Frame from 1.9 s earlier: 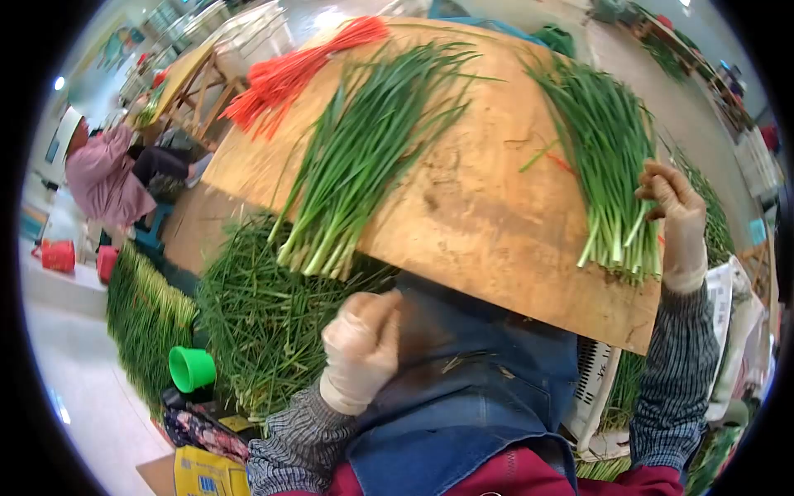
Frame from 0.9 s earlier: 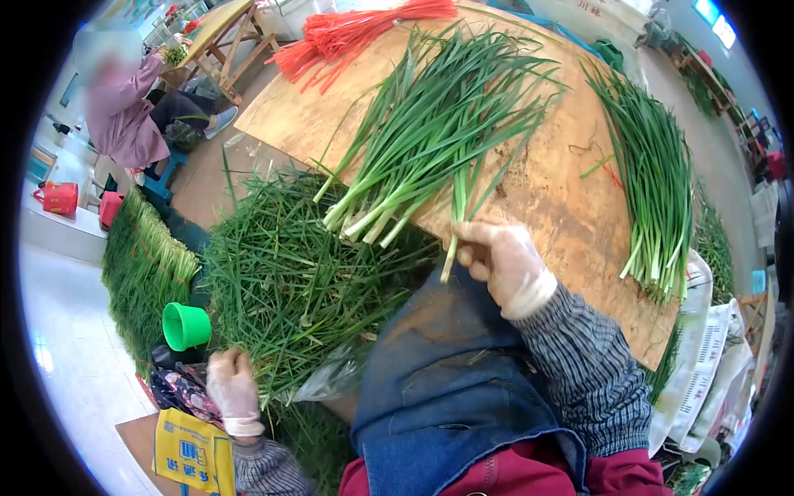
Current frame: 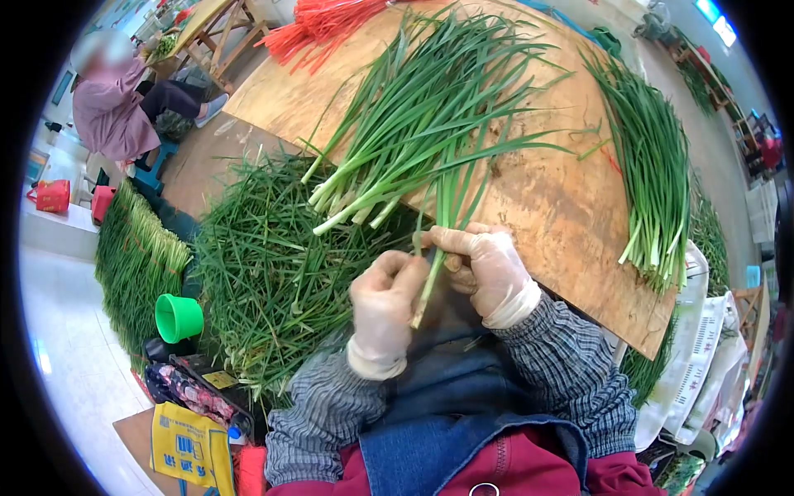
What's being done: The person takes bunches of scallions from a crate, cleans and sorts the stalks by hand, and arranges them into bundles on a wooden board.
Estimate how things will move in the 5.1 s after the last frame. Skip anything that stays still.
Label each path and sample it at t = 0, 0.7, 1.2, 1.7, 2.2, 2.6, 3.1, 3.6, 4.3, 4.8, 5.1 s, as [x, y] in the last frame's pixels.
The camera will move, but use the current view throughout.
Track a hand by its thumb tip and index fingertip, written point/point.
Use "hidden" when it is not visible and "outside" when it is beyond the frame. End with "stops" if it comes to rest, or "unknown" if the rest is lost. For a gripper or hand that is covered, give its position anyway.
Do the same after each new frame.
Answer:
bunch of cleaned scallions: [447, 217] [460, 197] [463, 199] [460, 195] [481, 186] [479, 192] [483, 189] [487, 169] [502, 166] [489, 163] [473, 166]
left hand: [420, 260]/[423, 273] [436, 277]/[422, 253] [422, 254]/[428, 268] [420, 295]/[392, 279] [335, 232]/[318, 234] [414, 266]/[426, 275] [403, 278]/[404, 276] [379, 215]/[366, 209] [301, 282]/[322, 290] [414, 205]/[390, 220] [451, 234]/[455, 241]
right hand: [439, 230]/[429, 243] [441, 225]/[445, 228] [443, 228]/[445, 233] [437, 228]/[443, 233] [469, 224]/[468, 225] [444, 227]/[435, 220] [463, 220]/[462, 211] [466, 197]/[461, 205] [485, 200]/[480, 205] [466, 197]/[465, 205] [448, 202]/[448, 207]

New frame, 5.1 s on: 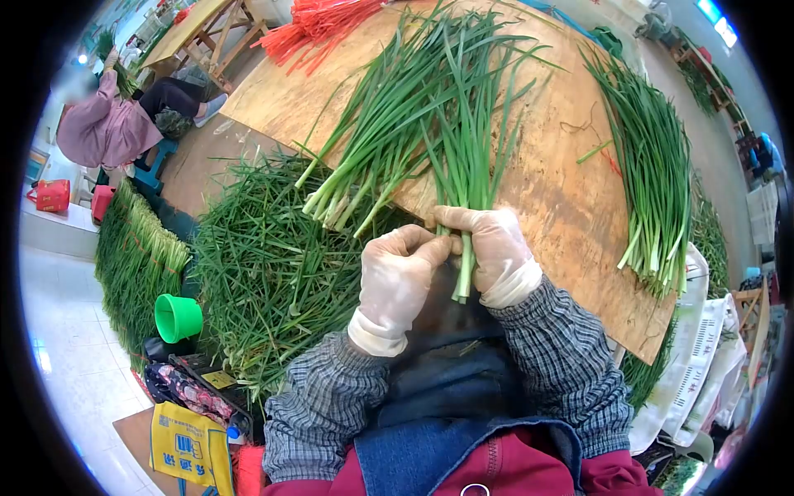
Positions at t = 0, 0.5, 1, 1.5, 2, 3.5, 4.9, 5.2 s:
bunch of cleaned scallions: [469, 171] [500, 170] [485, 167] [487, 167] [503, 165] [487, 177] [508, 165] [498, 166]
left hand: [445, 241]/[449, 248] [260, 314]/[260, 315] [399, 210]/[396, 200] [312, 322]/[319, 309] [356, 248]/[352, 240] [421, 264]/[427, 267] [382, 216]/[369, 221] [222, 303]/[216, 301]
right hand: [443, 209]/[443, 214] [481, 212]/[478, 217] [455, 211]/[451, 210] [460, 215]/[458, 222] [497, 208]/[484, 207] [458, 222]/[448, 226] [500, 210]/[476, 210] [488, 208]/[468, 211]

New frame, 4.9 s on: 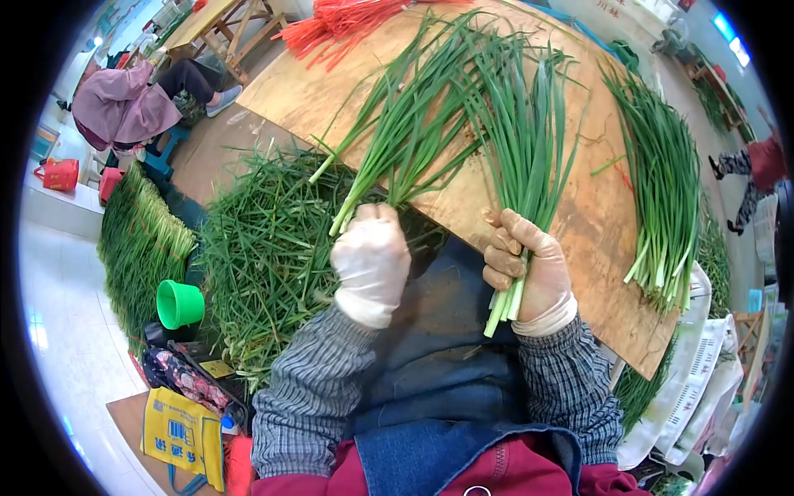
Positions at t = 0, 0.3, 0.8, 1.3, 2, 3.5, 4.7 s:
bunch of cleaned scallions: [526, 174] [516, 174] [511, 175] [508, 185] [527, 172] [531, 183] [554, 177]
left hand: [397, 216]/[383, 220] [229, 293]/[223, 290] [383, 248]/[374, 238] [457, 301]/[444, 277] [301, 278]/[305, 300] [415, 253]/[430, 252] [439, 242]/[446, 222]
right hand: [515, 217]/[492, 216] [504, 215]/[483, 216] [493, 215]/[479, 214] [487, 225]/[475, 229] [513, 215]/[493, 205] [515, 228]/[506, 219] [530, 235]/[517, 228]

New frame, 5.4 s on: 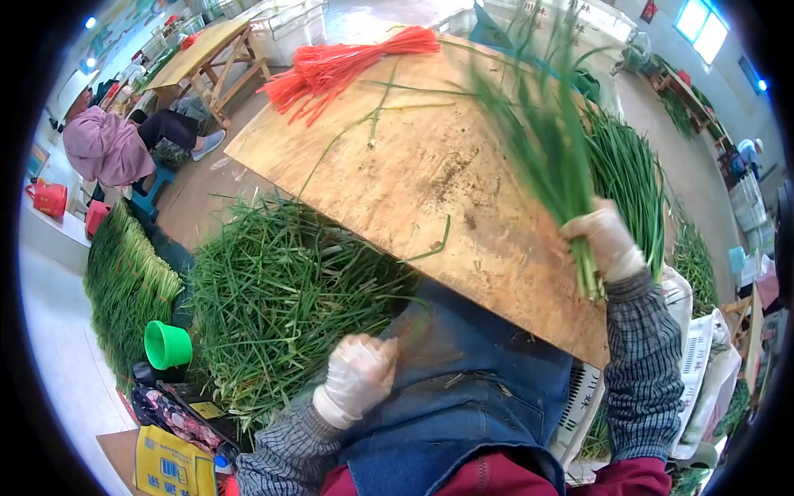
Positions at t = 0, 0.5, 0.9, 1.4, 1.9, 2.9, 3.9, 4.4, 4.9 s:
bunch of cleaned scallions: [556, 155] [306, 337] [444, 225] [409, 270] [430, 283] [605, 128] [689, 252] [686, 254] [633, 228]
left hand: [391, 356]/[395, 343] [376, 381]/[371, 354] [376, 312]/[383, 290] [433, 317]/[422, 296] [456, 345]/[443, 297] [635, 169]/[629, 131] [700, 230]/[689, 228] [658, 256]/[648, 263] [626, 263]/[618, 270]
right hand: [567, 228]/[563, 210] [381, 405]/[356, 358] [437, 293]/[425, 277] [377, 383]/[381, 359] [460, 271]/[437, 269] [636, 117]/[630, 105] [707, 216]/[699, 218] [705, 214]/[699, 214] [646, 190]/[648, 198]

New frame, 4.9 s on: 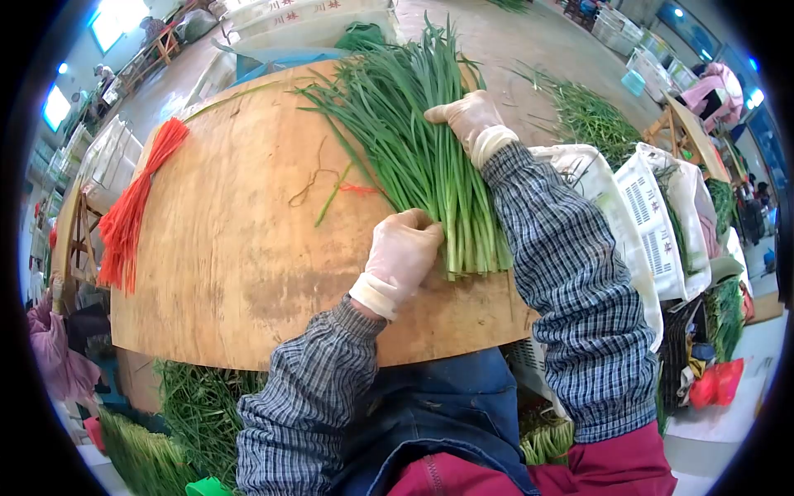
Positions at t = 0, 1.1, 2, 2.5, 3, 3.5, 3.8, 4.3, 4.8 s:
bunch of untrimmed scallions: hidden [578, 256] [578, 256] [578, 256] [577, 246] [573, 241] [571, 241] [566, 231] [569, 249]
left hand: [434, 225]/[433, 236] [170, 342]/[168, 341] [548, 355]/[563, 325] [549, 348]/[554, 325] [549, 345]/[556, 324] [548, 348]/[555, 328] [548, 354]/[556, 334] stops
right hand: [426, 114]/[443, 115] [655, 151]/[644, 143] [584, 237]/[590, 233] [542, 187]/[565, 182] [544, 193]/[560, 183] [540, 191]/[550, 183] [532, 195]/[536, 197] [562, 183]/[563, 180] [530, 202]/[529, 200]

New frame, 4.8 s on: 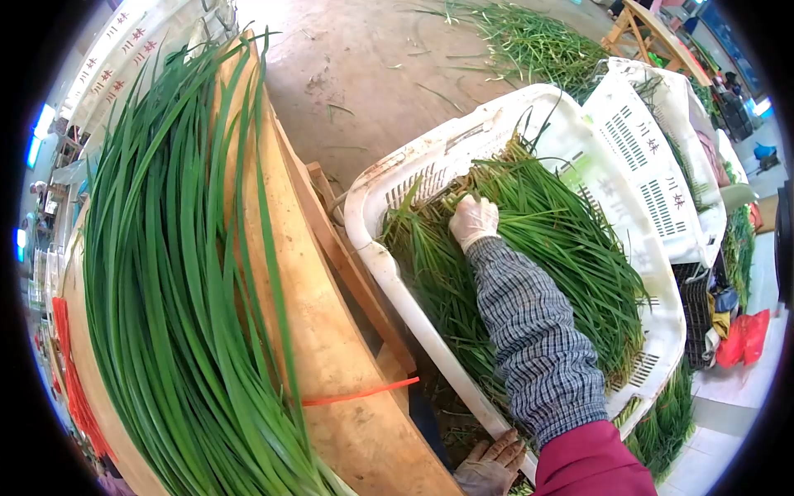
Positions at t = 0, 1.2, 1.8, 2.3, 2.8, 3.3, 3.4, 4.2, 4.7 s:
bunch of untrimmed scallions: [546, 229] [558, 223] [550, 232] [599, 304] [558, 390] [540, 410] [533, 415] [534, 418] [534, 411]
small handful of scallions: hidden hidden hidden hidden [586, 336] [586, 336] [586, 336] [586, 313] [600, 323]
left hand: [511, 468]/[522, 440] [514, 467]/[524, 440] [512, 469]/[522, 441] [526, 461]/[517, 445] [516, 480]/[500, 478] [548, 367]/[535, 340] [556, 354]/[528, 319] [542, 364]/[533, 344] [557, 366]/[547, 361]
right hand: [463, 209]/[462, 203] [465, 196]/[482, 185] [462, 196]/[468, 190] [642, 385]/[674, 337] outside outside outside outside outside

